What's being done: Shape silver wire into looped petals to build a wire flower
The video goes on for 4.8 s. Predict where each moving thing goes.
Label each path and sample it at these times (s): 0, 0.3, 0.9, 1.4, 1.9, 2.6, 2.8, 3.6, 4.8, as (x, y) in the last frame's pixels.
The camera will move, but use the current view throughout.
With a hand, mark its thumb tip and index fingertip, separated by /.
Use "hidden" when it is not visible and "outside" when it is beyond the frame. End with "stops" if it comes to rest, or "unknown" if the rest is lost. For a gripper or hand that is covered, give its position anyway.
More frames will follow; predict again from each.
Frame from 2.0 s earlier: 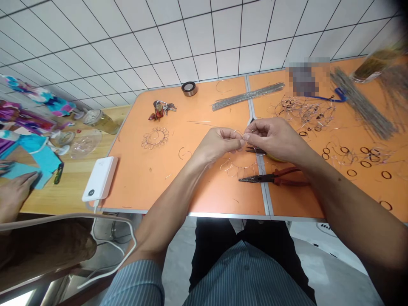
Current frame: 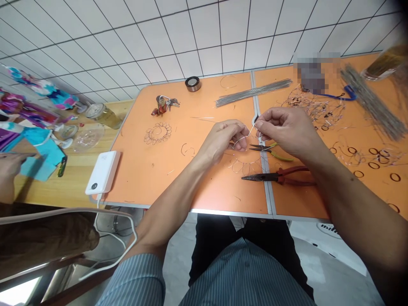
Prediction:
thin silver wire piece with loops: (247, 135) (247, 134) (248, 130) stops
left hand: (245, 127)/(247, 136) (246, 128)/(245, 134) (244, 120)/(242, 126) (242, 117)/(242, 124) (242, 114)/(240, 121) (247, 115)/(244, 124) (250, 120)/(246, 128) (254, 130)/(247, 135) (252, 124)/(243, 136)
right hand: (254, 127)/(258, 130) (254, 127)/(258, 130) (254, 124)/(259, 127) (257, 123)/(261, 125) (257, 120)/(262, 124) (256, 123)/(259, 125) (255, 125)/(256, 127) (247, 126)/(253, 127) (257, 120)/(252, 121)

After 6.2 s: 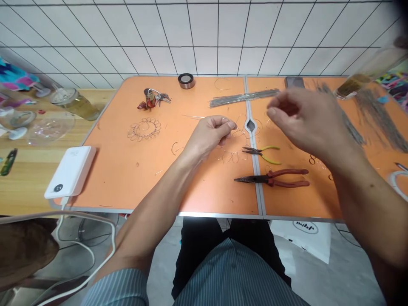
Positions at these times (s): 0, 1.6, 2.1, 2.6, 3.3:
thin silver wire piece with loops: (238, 128) (239, 135) stops
yellow-handled pliers: (259, 152) (263, 136) (258, 137) stops
left hand: (239, 124)/(232, 131) (238, 129)/(233, 137) (244, 133)/(234, 139) stops
right hand: (266, 115)/(264, 117) (267, 139)/(295, 136) (262, 143)/(288, 137) (258, 143)/(281, 142) (260, 144)/(286, 141)

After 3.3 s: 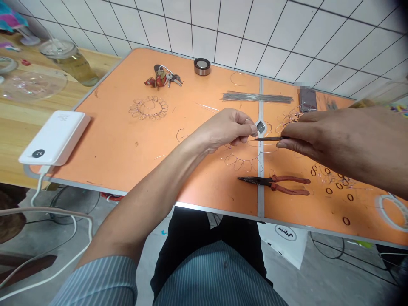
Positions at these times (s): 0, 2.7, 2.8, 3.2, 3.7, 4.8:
thin silver wire piece with loops: (256, 136) (258, 134) (258, 134) (258, 133) (259, 130) (261, 122)
yellow-handled pliers: (280, 139) hidden hidden (281, 137) hidden (302, 113)
left hand: (260, 132)/(251, 136) (261, 127)/(254, 135) (261, 127)/(253, 135) (257, 130)/(252, 136) (258, 126)/(255, 134) (268, 110)/(254, 118)

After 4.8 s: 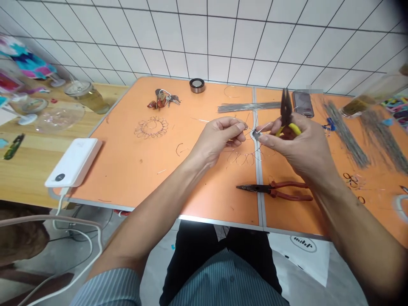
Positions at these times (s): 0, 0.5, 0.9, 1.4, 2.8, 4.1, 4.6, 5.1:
yellow-handled pliers: (286, 122) (277, 124) (276, 124) (276, 123) (274, 125) (262, 134) stops
left hand: (253, 122)/(243, 130) (250, 126)/(243, 128) (247, 123)/(242, 129) (246, 129)/(247, 134) (261, 124)/(239, 129) (258, 132)/(243, 132) (261, 127)/(244, 133) (262, 136)/(247, 137)
right hand: (257, 136)/(274, 134) (252, 134)/(262, 136) (253, 135)/(261, 136) (253, 135)/(262, 136) (250, 138)/(259, 137) (249, 138)/(246, 140) (252, 137)/(251, 140) (254, 138)/(252, 141)

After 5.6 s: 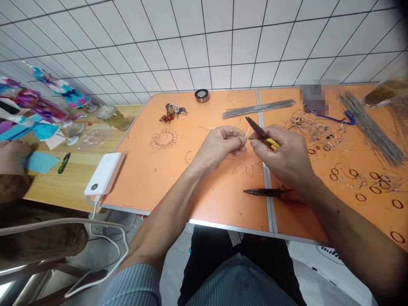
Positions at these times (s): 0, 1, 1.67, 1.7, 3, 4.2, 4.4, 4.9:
left hand: (254, 140)/(243, 143) (261, 138)/(248, 142) (264, 136)/(247, 142) (264, 136)/(247, 141) (258, 130)/(244, 138) stops

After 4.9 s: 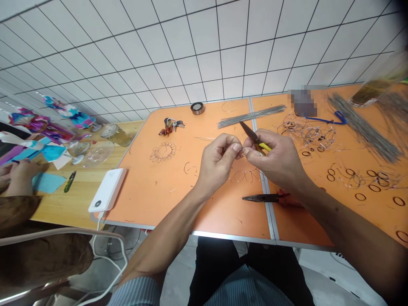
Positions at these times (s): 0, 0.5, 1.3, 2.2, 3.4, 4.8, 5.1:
thin silver wire piece with loops: (242, 149) (240, 145) (245, 147) (245, 143) (246, 152) (250, 156) (250, 156)
yellow-handled pliers: (258, 141) (259, 142) (265, 146) (286, 146) (271, 143) (273, 149) (273, 149)
left hand: (248, 140)/(239, 150) (244, 137)/(237, 144) (244, 147)/(244, 145) (241, 147)/(238, 149) (255, 150)/(244, 154) (259, 157)/(246, 159) (256, 156)/(246, 160)
right hand: (246, 150)/(246, 153) (246, 146)/(245, 150) (253, 144)/(248, 149) (266, 148)/(266, 147) (267, 148)/(297, 148) (273, 148)/(302, 152) (275, 145)/(299, 151)

